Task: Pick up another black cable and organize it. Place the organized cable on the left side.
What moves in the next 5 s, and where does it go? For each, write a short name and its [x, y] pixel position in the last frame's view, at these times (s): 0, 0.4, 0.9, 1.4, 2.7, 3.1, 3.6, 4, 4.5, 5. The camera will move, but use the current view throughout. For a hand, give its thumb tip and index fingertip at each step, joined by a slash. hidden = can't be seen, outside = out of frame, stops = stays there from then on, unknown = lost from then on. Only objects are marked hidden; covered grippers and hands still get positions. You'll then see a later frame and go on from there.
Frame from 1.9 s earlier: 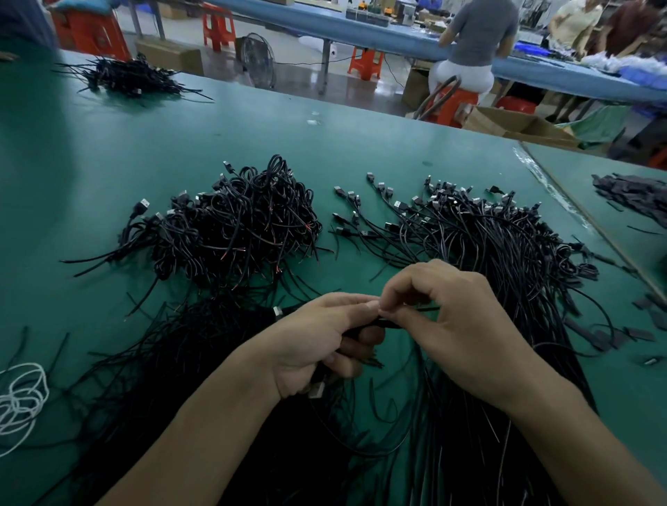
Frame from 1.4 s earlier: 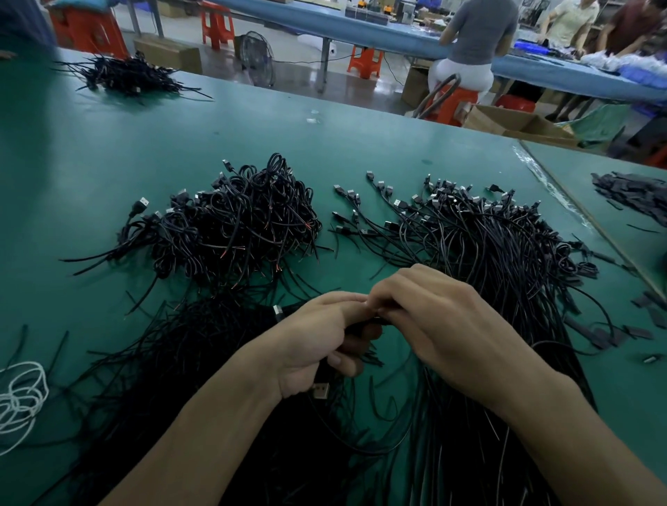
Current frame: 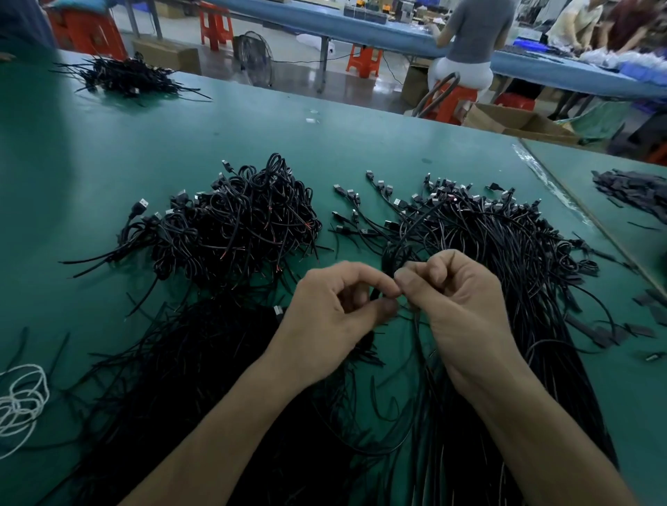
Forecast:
black USB cable: [390, 284] [370, 280] [384, 297] [371, 298] hidden hidden hidden hidden hidden hidden
black USB cable: hidden hidden hidden hidden [386, 244] [388, 237] [394, 236] [337, 305] [359, 310] [339, 298]
left hand: [402, 304]/[403, 297] [333, 234]/[403, 262] [398, 299]/[373, 268] [371, 263]/[385, 272] [336, 265]/[339, 228] [303, 228]/[315, 248] [374, 263]/[390, 307] [326, 233]/[366, 241] [377, 256]/[373, 345] [340, 245]/[370, 249]
right hand: [396, 274]/[436, 281] [374, 287]/[418, 299] [392, 286]/[432, 294] [375, 295]/[416, 299] [388, 244]/[380, 247] [405, 238]/[404, 260] [416, 247]/[402, 260] [349, 324]/[342, 337] [376, 279]/[382, 290] [350, 325]/[358, 350]

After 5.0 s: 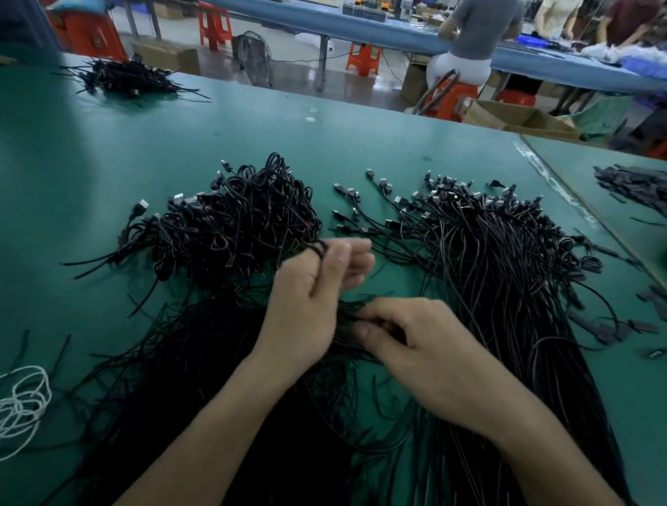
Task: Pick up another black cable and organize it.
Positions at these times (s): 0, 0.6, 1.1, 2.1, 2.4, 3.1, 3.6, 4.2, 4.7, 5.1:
black USB cable: [339, 297] [306, 272] [360, 321] [330, 284] [313, 293] [306, 270] [311, 267] [351, 290] [333, 275] [342, 331]
black twist tie: hidden hidden hidden hidden hidden hidden [364, 308] [315, 257] [346, 295] hidden
left hand: [340, 244]/[370, 248] [303, 195]/[325, 242] [380, 259]/[374, 361] [326, 233]/[341, 298] [292, 221]/[309, 283] [284, 221]/[318, 287] [301, 225]/[339, 269] [336, 234]/[395, 258] [310, 220]/[375, 246] [363, 265]/[350, 338]
right hand: [350, 324]/[358, 349] [348, 301]/[333, 315] [363, 308]/[379, 308] [410, 239]/[384, 263] [363, 325]/[367, 304] [356, 313]/[370, 305] [367, 317]/[365, 299] [356, 288]/[352, 268] [351, 298]/[345, 296] [356, 315]/[354, 318]

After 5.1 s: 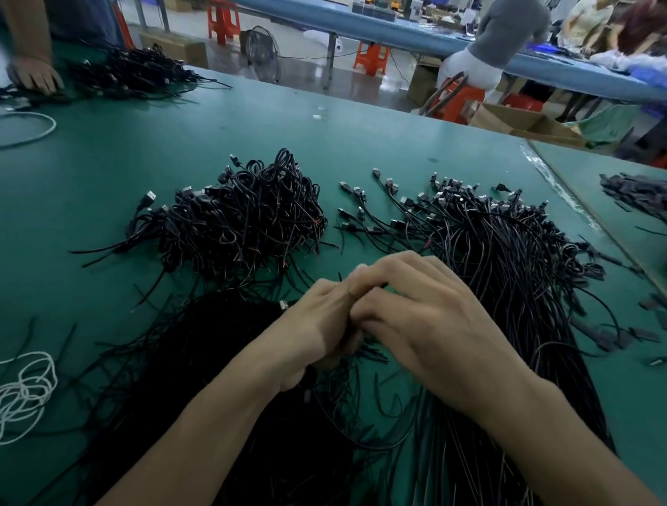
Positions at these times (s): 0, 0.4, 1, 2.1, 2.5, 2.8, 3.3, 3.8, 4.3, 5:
black USB cable: [348, 329] [355, 354] [357, 343] [355, 315] [389, 273] [385, 277] [392, 274] [377, 279] [384, 278] [376, 278]
black twist tie: hidden hidden hidden [373, 289] [394, 286] [387, 276] [394, 285] [380, 286] stops
left hand: [370, 264]/[356, 335] [413, 310]/[375, 350] [402, 410]/[397, 379] [381, 279]/[394, 287] [407, 288]/[385, 265] [363, 257]/[382, 233] [410, 300]/[386, 294] [350, 253]/[378, 250] [387, 297]/[390, 291] [388, 300]/[373, 248]
right hand: [362, 313]/[361, 316] [376, 326]/[361, 327] [375, 364]/[358, 351] [383, 288]/[374, 286] [398, 267]/[417, 264] [388, 282]/[416, 278] [394, 279]/[431, 278] [378, 294]/[422, 292] [389, 279]/[432, 287] [388, 289]/[429, 296]

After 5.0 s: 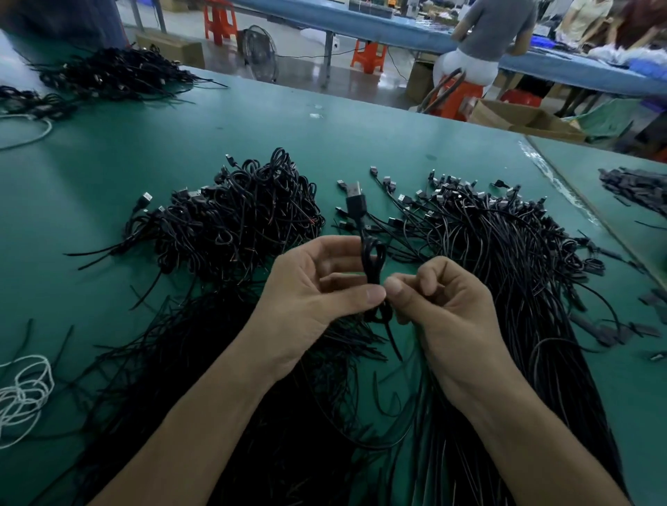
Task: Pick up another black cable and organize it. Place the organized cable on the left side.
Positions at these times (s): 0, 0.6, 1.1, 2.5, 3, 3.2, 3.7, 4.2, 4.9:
black USB cable: [373, 278] [245, 185] hidden hidden hidden hidden hidden hidden hidden
black USB cable: [377, 447] [377, 447] [378, 442] [353, 378] [325, 394] [325, 404] [375, 277] [341, 277] [332, 285]
left hand: [385, 300]/[370, 247] [257, 197]/[241, 169] [282, 218]/[289, 213] [346, 259]/[349, 284] [342, 273]/[331, 293] [339, 280]/[332, 293] [365, 260]/[344, 318] [364, 219]/[388, 284] [362, 217]/[355, 280]
right hand: [384, 288]/[427, 295] [432, 290]/[435, 264] [291, 359]/[314, 363] [315, 308]/[311, 328] [319, 408]/[333, 383] [312, 424]/[316, 397] [391, 272]/[389, 280] [360, 286]/[353, 315] [390, 266]/[374, 291]

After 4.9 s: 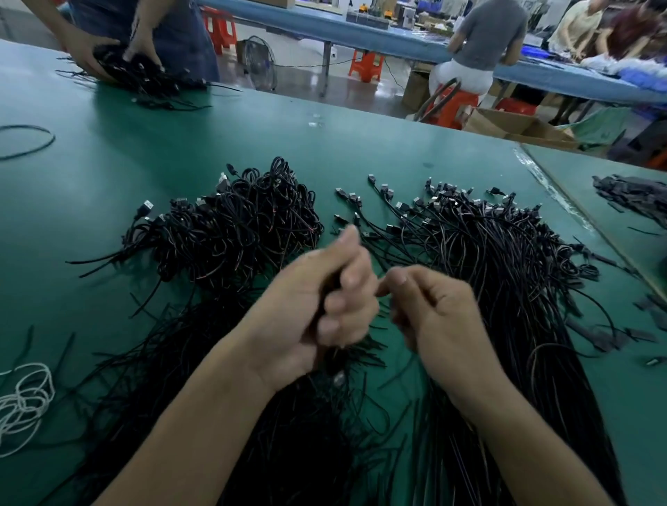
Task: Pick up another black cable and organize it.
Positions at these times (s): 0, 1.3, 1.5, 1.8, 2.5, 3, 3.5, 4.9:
black USB cable: [331, 292] [362, 325] [354, 324] [351, 323] [310, 258] [313, 269] [353, 286] [370, 335]
black twist tie: hidden hidden hidden hidden hidden [369, 338] [311, 264] [358, 304]
left hand: [360, 226]/[353, 287] [382, 276]/[378, 348] [392, 273]/[351, 344] [384, 271]/[354, 334] [301, 221]/[310, 282] [301, 228]/[320, 294] [347, 242]/[386, 268] [399, 282]/[361, 330]
right hand: [387, 273]/[372, 297] [368, 309]/[375, 316] [380, 308]/[382, 306] [374, 301]/[383, 301] [353, 352]/[366, 346] [373, 342]/[369, 333] [364, 296]/[346, 278] [371, 305]/[360, 315]

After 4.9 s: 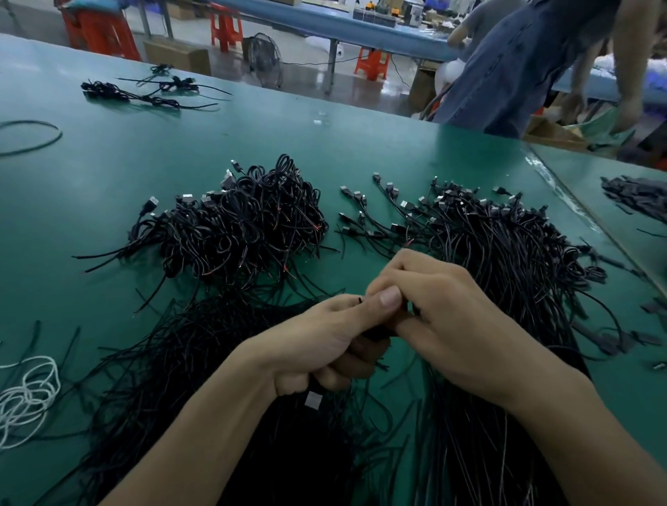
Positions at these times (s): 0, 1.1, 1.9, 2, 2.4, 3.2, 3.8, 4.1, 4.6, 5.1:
black USB cable: [373, 332] [356, 334] [352, 357] [353, 358] [354, 356] [358, 354] [362, 325] [361, 319] [356, 310] [350, 323]
black twist tie: [362, 300] hidden hidden hidden hidden hidden [376, 318] [380, 294] [374, 288] [376, 295]
left hand: [404, 279]/[365, 327] [372, 326]/[389, 329] [370, 350]/[365, 354] [366, 352]/[366, 357] [371, 347]/[384, 355] [370, 341]/[392, 349] [371, 325]/[401, 331] [378, 300]/[393, 294] [372, 280]/[383, 301] [376, 289]/[374, 307]
right hand: [375, 302]/[364, 312] [382, 311]/[385, 321] [366, 341]/[371, 349] [366, 343]/[373, 351] [374, 339]/[376, 339] [379, 334]/[377, 337] [380, 319]/[370, 312] [389, 297]/[380, 294] [383, 300]/[377, 285] [382, 301]/[384, 303]

